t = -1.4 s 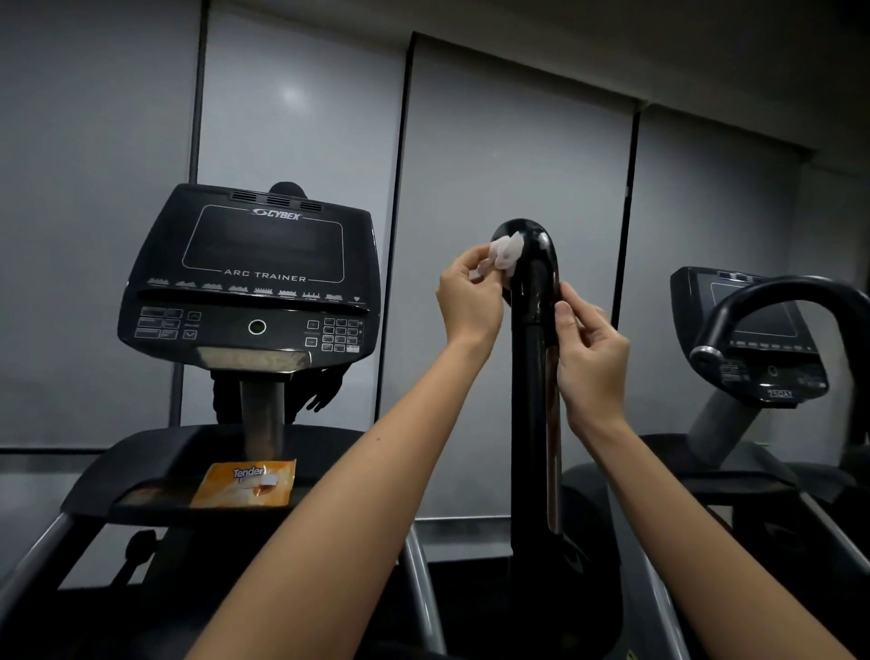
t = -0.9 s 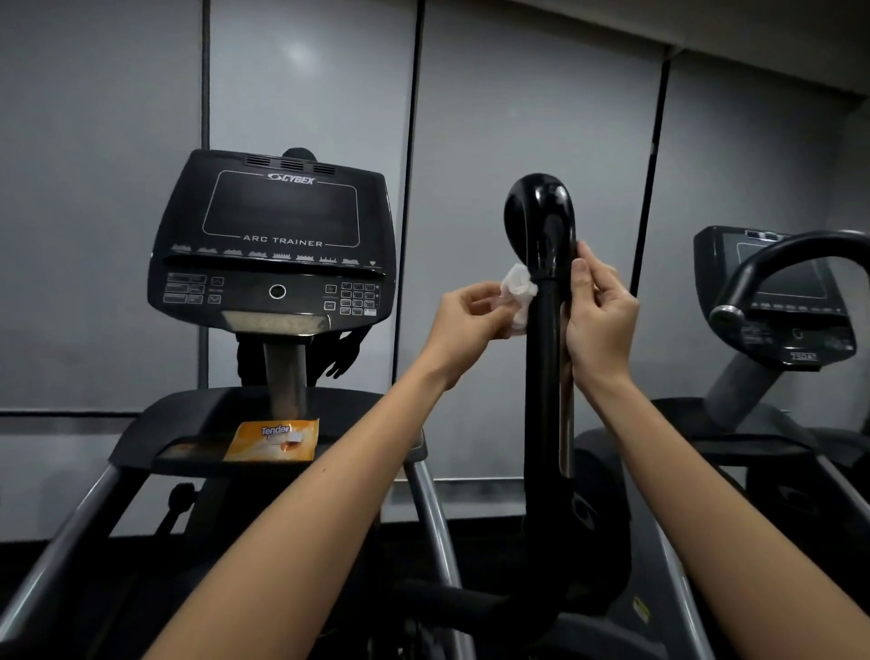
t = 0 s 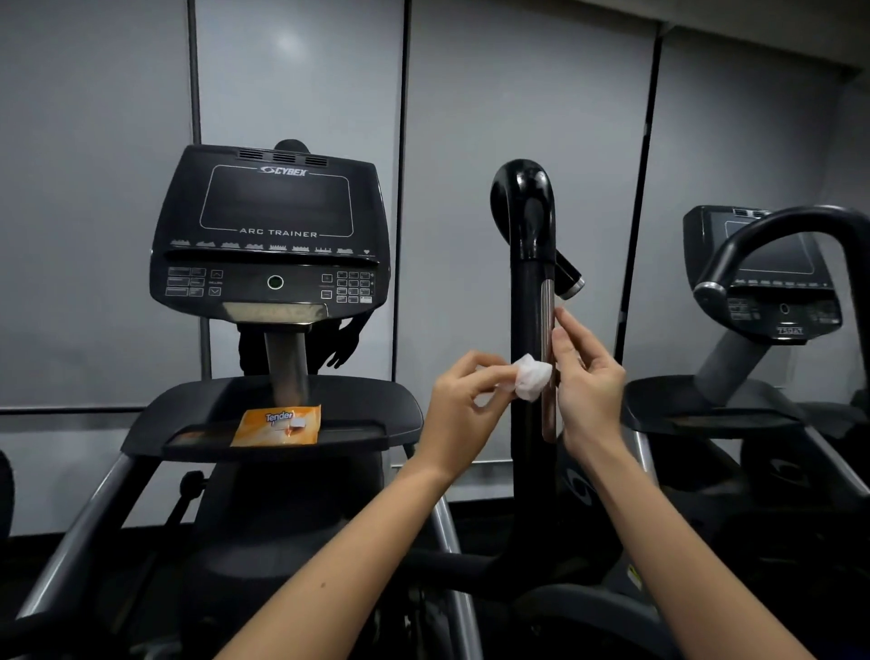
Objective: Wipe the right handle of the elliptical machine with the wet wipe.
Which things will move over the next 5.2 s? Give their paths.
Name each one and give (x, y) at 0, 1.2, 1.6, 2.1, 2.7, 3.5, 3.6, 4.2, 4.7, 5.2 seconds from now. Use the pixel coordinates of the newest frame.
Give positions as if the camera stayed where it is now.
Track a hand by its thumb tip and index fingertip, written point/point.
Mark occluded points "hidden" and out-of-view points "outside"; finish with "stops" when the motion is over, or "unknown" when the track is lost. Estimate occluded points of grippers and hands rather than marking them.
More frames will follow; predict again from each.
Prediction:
white wet wipe: (531, 377) (516, 308) (505, 421) (506, 383) (526, 374) (554, 429) (556, 426) (539, 423) (560, 454) (560, 427)
left hand: (517, 379)/(522, 367) (519, 313)/(507, 304) (509, 431)/(514, 419) (510, 390)/(512, 388) (522, 381)/(516, 368) (529, 443)/(543, 421) (523, 439)/(535, 419) (504, 430)/(514, 406) (512, 435)/(518, 406) (512, 434)/(516, 405)
right hand: (556, 329)/(557, 307) (565, 334)/(565, 312) (556, 413)/(549, 388) (556, 414)/(550, 389) (555, 413)/(549, 389) (553, 437)/(555, 434) (554, 431)/(560, 432) (524, 440)/(545, 407) (563, 439)/(532, 453) (556, 414)/(519, 426)

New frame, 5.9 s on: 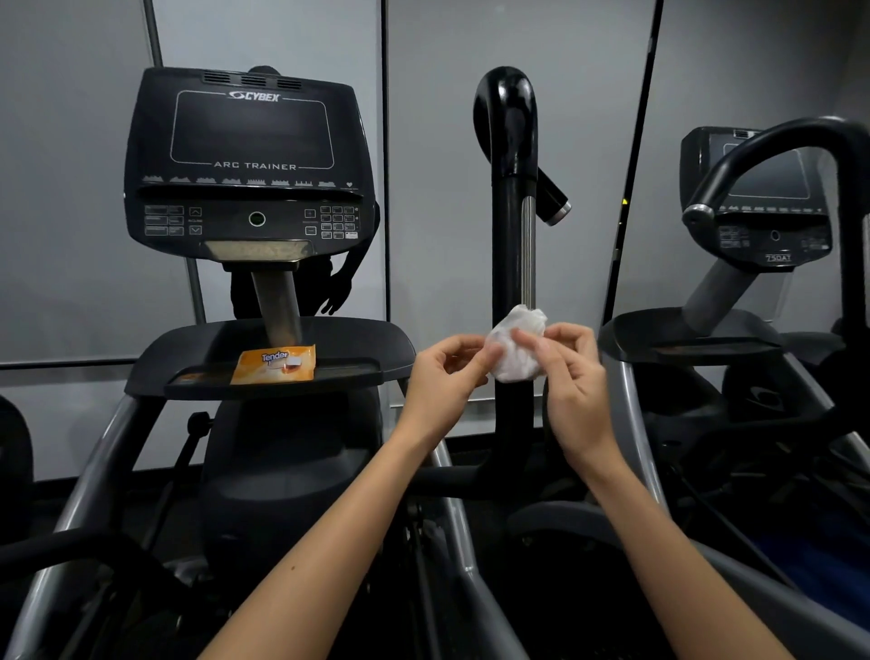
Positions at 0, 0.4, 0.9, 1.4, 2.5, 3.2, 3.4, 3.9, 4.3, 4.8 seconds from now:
white wet wipe: (517, 342) (497, 304) (505, 356) (497, 349) (505, 206) (515, 130) (505, 82) (515, 82) (478, 83) (478, 104)
left hand: (497, 347)/(499, 347) (481, 283)/(471, 280) (505, 364)/(509, 342) (490, 347)/(491, 328) (503, 204)/(499, 194) (514, 107)/(516, 106) (504, 56)/(503, 62) (506, 82)/(518, 74) (482, 77)/(482, 80) (473, 90)/(471, 88)
right hand: (531, 339)/(511, 331) (554, 344)/(546, 322) (543, 343)/(536, 313) (551, 336)/(535, 313) (553, 260)/(532, 244) (545, 165)/(534, 144) (540, 147)/(532, 136) (536, 107)/(530, 93) (532, 105)/(534, 87) (533, 104)/(537, 89)

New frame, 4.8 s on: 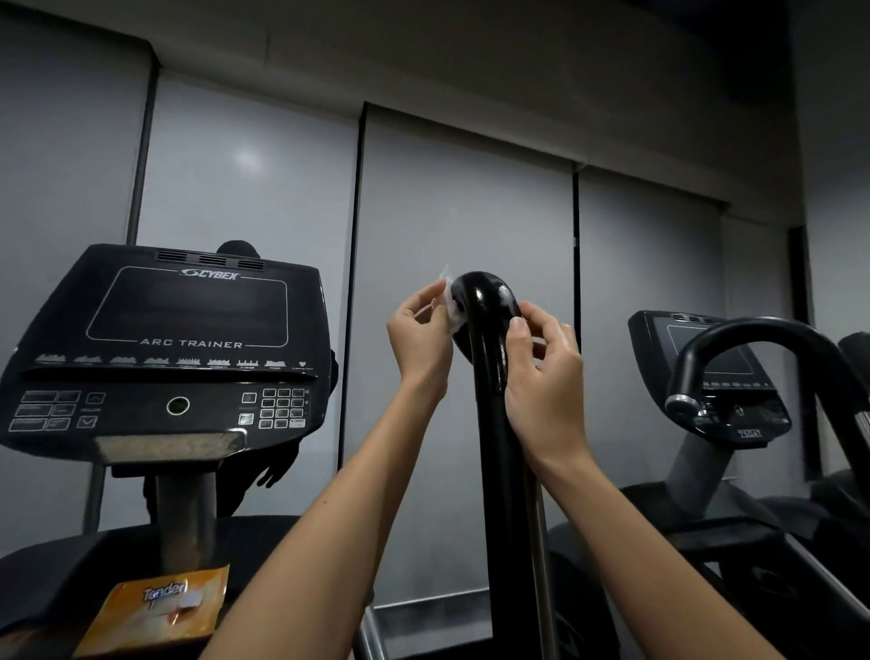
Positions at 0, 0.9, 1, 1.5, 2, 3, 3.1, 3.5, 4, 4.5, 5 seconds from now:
white wet wipe: (450, 301) (444, 308) (449, 331) (444, 297) (496, 379) (484, 631) (495, 641) (487, 567) outside outside outside
left hand: (444, 288)/(443, 285) (445, 315)/(443, 302) (455, 333)/(474, 335) (452, 295)/(449, 281) (483, 397)/(510, 382) (484, 632)/(488, 612) (491, 639)/(501, 622) (488, 555)/(486, 532) outside outside outside
right hand: (519, 314)/(518, 296) (519, 317)/(516, 297) (520, 316)/(517, 296) (519, 316)/(516, 296) (530, 403)/(525, 375) (548, 532)/(536, 498) (550, 544)/(538, 511) (550, 604)/(547, 551) outside/(551, 623) outside outside

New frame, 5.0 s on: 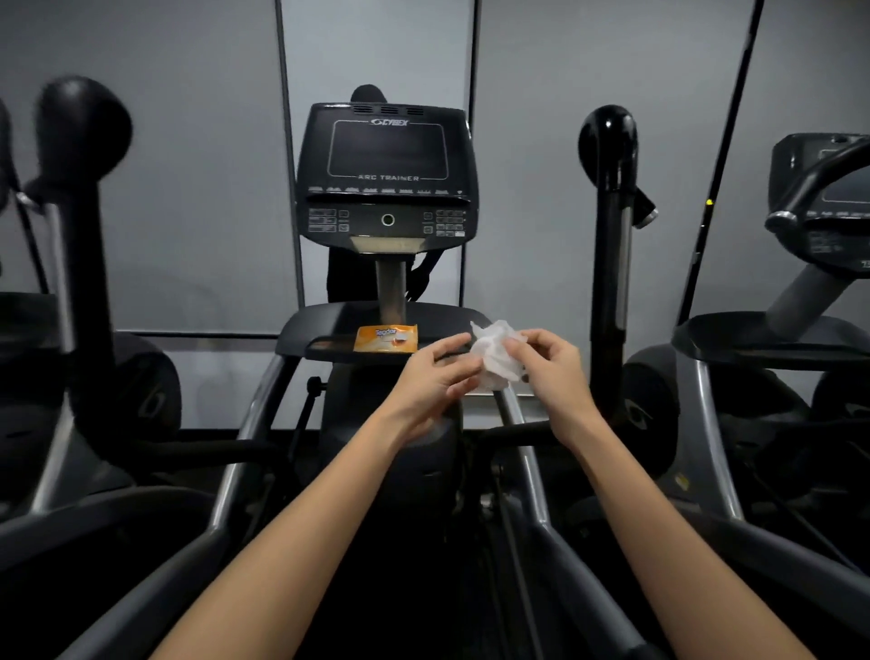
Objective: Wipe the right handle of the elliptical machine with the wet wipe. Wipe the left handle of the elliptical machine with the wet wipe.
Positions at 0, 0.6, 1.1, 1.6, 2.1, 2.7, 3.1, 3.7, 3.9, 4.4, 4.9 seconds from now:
white wet wipe: (498, 352) (147, 435) (120, 365) (93, 318) (117, 319) (103, 297) (102, 314) (103, 319) (110, 319) (99, 312) (84, 307)
left hand: (481, 358)/(473, 335) (129, 421)/(111, 418) (50, 362)/(58, 344) (76, 355)/(65, 319) (80, 355)/(62, 314) (81, 356)/(63, 316) (80, 356)/(63, 319) (70, 345)/(60, 316) (66, 330)/(63, 314) (72, 331)/(65, 311) (60, 320)/(60, 302)
right hand: (508, 341)/(502, 344) (159, 428)/(160, 412) (136, 345)/(131, 347) (91, 309)/(107, 291) (107, 308)/(110, 299) (101, 292)/(110, 277) (106, 316)/(105, 291) (107, 319)/(104, 294) (113, 321)/(109, 299) (104, 325)/(98, 300) (89, 318)/(93, 289)

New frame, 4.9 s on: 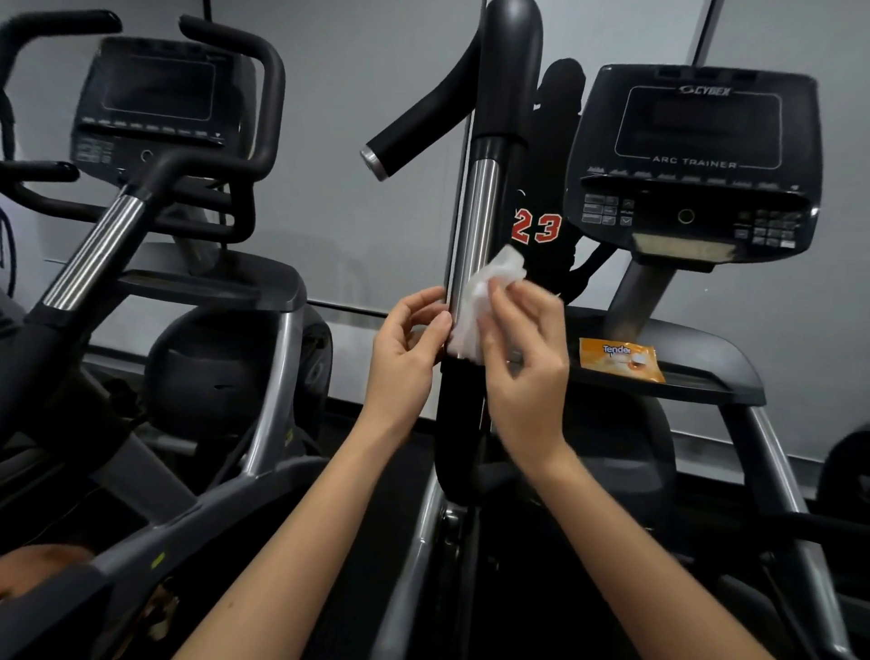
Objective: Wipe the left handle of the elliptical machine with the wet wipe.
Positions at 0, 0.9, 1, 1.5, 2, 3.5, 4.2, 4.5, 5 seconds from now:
white wet wipe: (484, 302) (491, 352) (502, 314) (492, 371) (452, 337) (442, 315) (438, 379) (434, 400) (431, 406)
left hand: (445, 313)/(453, 291) (449, 326)/(455, 299) (449, 329)/(455, 300) (454, 347)/(452, 331) (419, 305)/(417, 311) (448, 317)/(451, 297) (437, 363)/(465, 359) (439, 402)/(437, 382) (434, 406)/(434, 393)
right hand: (488, 317)/(499, 280) (492, 349)/(491, 318) (501, 310)/(488, 293) (491, 355)/(489, 338) (501, 359)/(488, 332) (493, 358)/(499, 313) (503, 358)/(506, 319) (488, 402)/(491, 360) (482, 402)/(488, 359)

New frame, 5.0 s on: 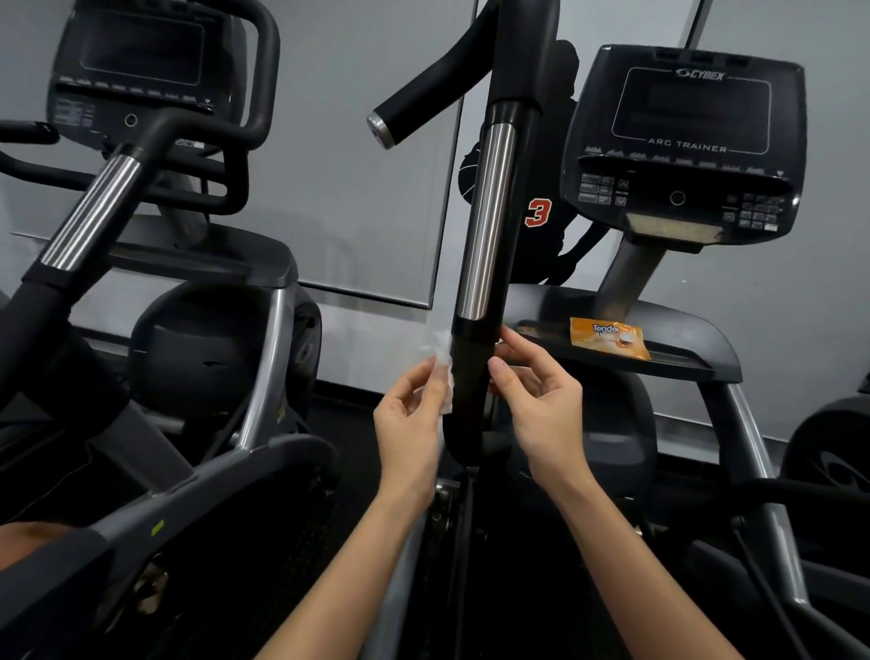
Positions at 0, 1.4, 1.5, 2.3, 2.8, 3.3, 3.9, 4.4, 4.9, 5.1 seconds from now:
white wet wipe: (440, 367) (509, 252) (517, 212) (519, 186) (508, 209) (500, 285) (522, 261) (494, 273) (527, 155) (521, 235)
left hand: (443, 367)/(443, 355) (462, 270)/(469, 244) (461, 260)/(466, 232) (476, 222)/(508, 234) (476, 227)/(506, 232) (475, 227)/(500, 236) (475, 229)/(500, 230) (471, 233)/(488, 228) (472, 232)/(483, 216) (474, 224)/(470, 192)
right hand: (490, 363)/(497, 321) (498, 267)/(509, 230) (509, 231)/(517, 195) (512, 202)/(517, 169) (493, 224)/(502, 190) (488, 295)/(484, 281) (513, 272)/(507, 251) (481, 293)/(483, 270) (516, 171)/(524, 137) (511, 247)/(510, 227)

